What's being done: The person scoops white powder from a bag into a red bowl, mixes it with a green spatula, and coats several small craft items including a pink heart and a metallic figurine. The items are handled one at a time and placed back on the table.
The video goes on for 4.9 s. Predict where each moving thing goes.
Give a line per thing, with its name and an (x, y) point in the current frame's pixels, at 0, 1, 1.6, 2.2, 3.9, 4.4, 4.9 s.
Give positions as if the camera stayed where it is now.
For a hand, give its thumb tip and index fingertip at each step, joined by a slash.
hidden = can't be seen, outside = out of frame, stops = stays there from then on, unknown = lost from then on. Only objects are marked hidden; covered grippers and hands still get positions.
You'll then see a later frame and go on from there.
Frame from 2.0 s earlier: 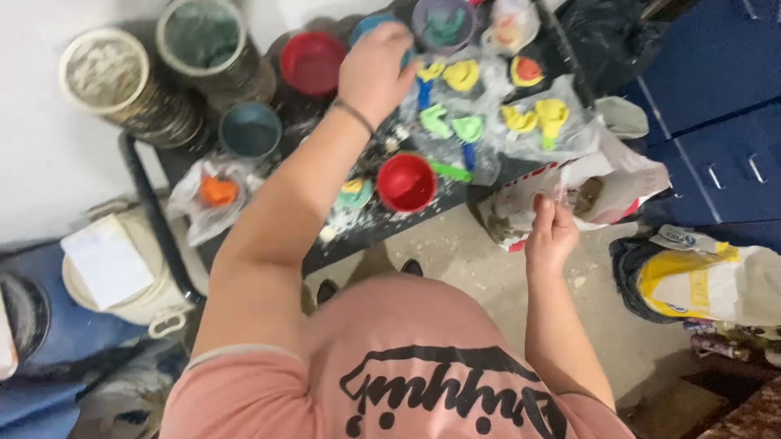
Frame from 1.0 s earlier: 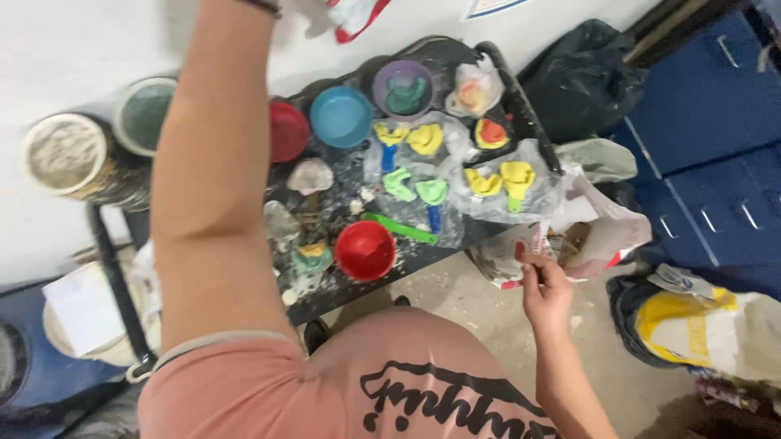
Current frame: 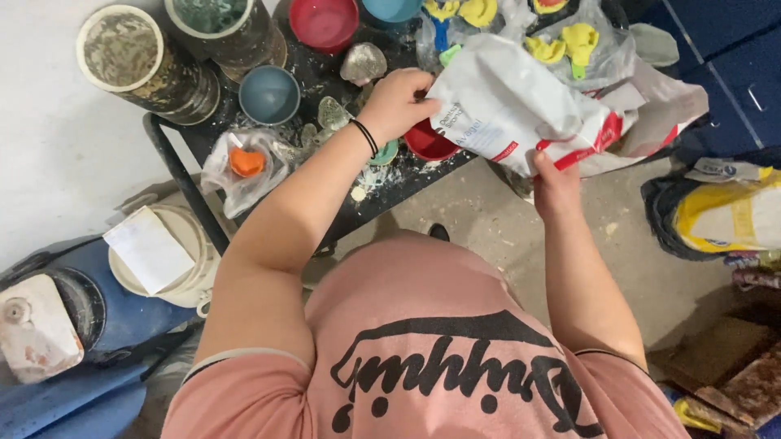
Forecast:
white and red powder bag: (522, 105) (506, 101) (509, 99) (507, 95) hidden hidden hidden
left hand: (439, 101)/(418, 104) (434, 116)/(415, 117) (433, 114)/(411, 117) (431, 109)/(420, 105) unknown
right hand: (538, 151)/(551, 126) (541, 125)/(549, 104) (544, 123)/(553, 99) (540, 120)/(554, 96) (616, 156)/(599, 145) (661, 194)/(644, 189) (483, 132)/(472, 125)

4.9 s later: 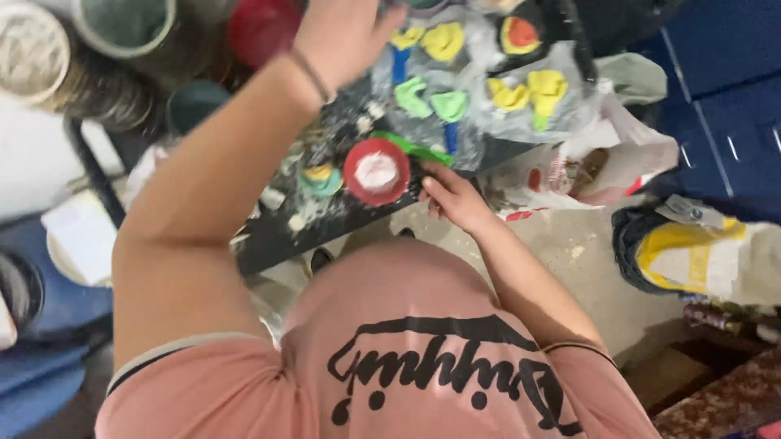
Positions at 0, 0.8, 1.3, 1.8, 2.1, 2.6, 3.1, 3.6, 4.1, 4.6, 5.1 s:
small red mixing bowl: (376, 171) (251, 211) (228, 236) (278, 183) (323, 184) (342, 191) (340, 192) (332, 187) (287, 200) (250, 206) (276, 196)
larger red water bowl: (261, 32) (261, 32) (259, 26) (281, 114) (312, 176) (342, 200) (339, 195) (328, 177) (252, 36) (250, 19) (267, 39)
green spatula: (415, 149) (415, 149) (415, 149) (415, 149) (415, 149) (415, 149) (415, 149) (415, 149) (415, 149) (404, 150) (394, 152)
right hand: (426, 178)/(421, 164) (288, 79)/(286, 54) (262, 64)/(281, 50) (302, 170)/(308, 142) (328, 224)/(346, 209) (354, 242)/(375, 241) (350, 237)/(371, 238) (341, 222)/(362, 217) (263, 81)/(279, 79) (250, 54)/(266, 54) (415, 144)/(427, 146)

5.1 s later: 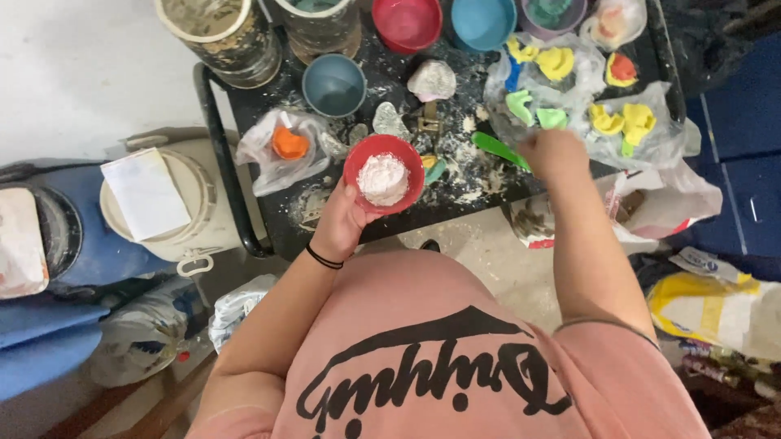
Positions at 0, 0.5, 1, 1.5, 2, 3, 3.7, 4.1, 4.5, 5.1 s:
small red mixing bowl: (384, 174) (420, 165) (456, 178) (447, 190) (441, 193) (441, 204) (443, 201) (439, 191) (418, 171) (372, 170)
green spatula: (503, 151) (499, 162) (482, 191) (446, 224) (454, 229) (448, 261) (441, 265) (439, 286) (439, 244) (375, 260)
left hand: (352, 176)/(369, 155) (389, 161)/(410, 145) (424, 153)/(455, 145) (423, 159)/(448, 157) (410, 164)/(436, 162) (423, 170)/(446, 176) (429, 170)/(451, 169) (417, 166)/(433, 149) (391, 157)/(400, 137) (325, 161)/(366, 141)
right hand: (520, 148)/(527, 152) (514, 177)/(523, 168) (519, 177)/(519, 192) (485, 199)/(485, 217) (496, 192)/(494, 210) (483, 188)/(484, 205) (473, 201)/(475, 209) (475, 214)/(476, 218) (453, 194)/(472, 205) (424, 62)/(425, 32)

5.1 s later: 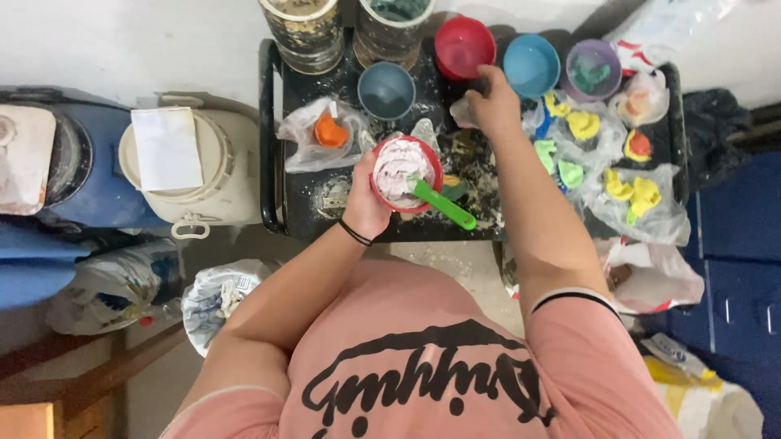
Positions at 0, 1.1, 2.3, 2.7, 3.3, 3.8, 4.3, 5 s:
small red mixing bowl: (406, 173) (427, 169) (434, 185) (432, 182) (391, 184) (401, 172) (468, 202) (479, 190)
larger red water bowl: (464, 48) (496, 134) (500, 158) (508, 135) (461, 47) (466, 58) stops
green spatula: (442, 204) (442, 204) (442, 204) (442, 204) (442, 204) (442, 204) (504, 214) (536, 225)
left hand: (369, 152)/(406, 147) (402, 139)/(431, 139) (413, 158)/(439, 151) (407, 155)/(436, 153) (359, 163)/(391, 156) (372, 147)/(394, 137) (460, 175)/(475, 162) (471, 171)/(483, 152)
right hand: (471, 93)/(479, 68) (499, 175)/(527, 171) (509, 193)/(534, 198) (515, 178)/(539, 172) (452, 72)/(458, 81) (426, 154)/(441, 152) (498, 206)/(502, 215) (518, 217)/(524, 230)

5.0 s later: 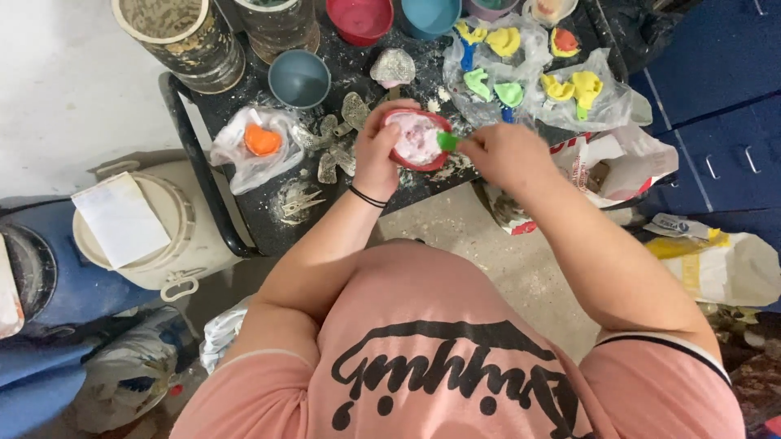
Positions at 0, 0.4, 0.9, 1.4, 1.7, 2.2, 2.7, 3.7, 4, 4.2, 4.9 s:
small red mixing bowl: (416, 139) (436, 145) (442, 157) (437, 129) (434, 122) (426, 133) (430, 127) (468, 142) (434, 139) (436, 132) (446, 136)
green spatula: (449, 143) (460, 128) (471, 128) (473, 136) (443, 158) (435, 185) (450, 173) (503, 116) (445, 181) (449, 178) (467, 143)
left hand: (400, 124)/(405, 101) (428, 125)/(433, 106) (441, 139)/(448, 119) (424, 114)/(420, 99) (415, 110)/(413, 82) (417, 115)/(410, 85) (418, 120)/(411, 77) (455, 122)/(452, 109) (419, 122)/(414, 103) (426, 125)/(412, 101) (437, 117)/(446, 94)
right hand: (462, 150)/(474, 161) (472, 134)/(493, 135) (478, 130)/(475, 110) (477, 146)/(485, 140) (444, 160)/(437, 182) (428, 204)/(424, 169) (437, 186)/(428, 156) (551, 119)/(515, 89) (441, 188)/(435, 187) (447, 179)/(434, 187) (484, 158)/(471, 132)

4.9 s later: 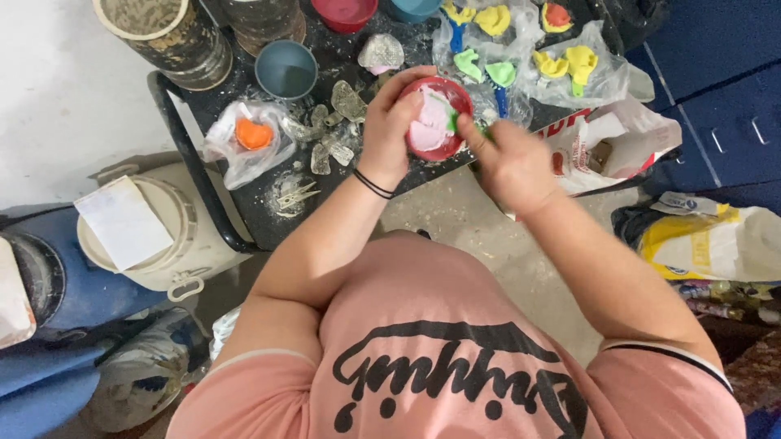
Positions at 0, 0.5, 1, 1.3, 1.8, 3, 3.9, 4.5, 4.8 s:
small red mixing bowl: (434, 118) (434, 111) (455, 119) (440, 112) (416, 103) (401, 144) (445, 136) (448, 136) (415, 122)
green spatula: (453, 122) (473, 113) (479, 100) (479, 91) (443, 132) (445, 143) (470, 144) (477, 138) (501, 153)
left hand: (423, 99)/(433, 76) (426, 106)/(435, 73) (439, 147)/(449, 74) (434, 93)/(424, 80) (395, 104)/(385, 66) (404, 142)/(402, 98) (441, 126)/(442, 101) (420, 107)/(437, 101) (394, 96)/(404, 93)
right hand: (477, 141)/(461, 114) (479, 123)/(478, 107) (520, 89)/(493, 79) (501, 107)/(488, 72) (444, 143)/(446, 128) (452, 157)/(447, 137) (473, 154)/(468, 135) (488, 136)/(475, 126) (524, 160)/(508, 150)

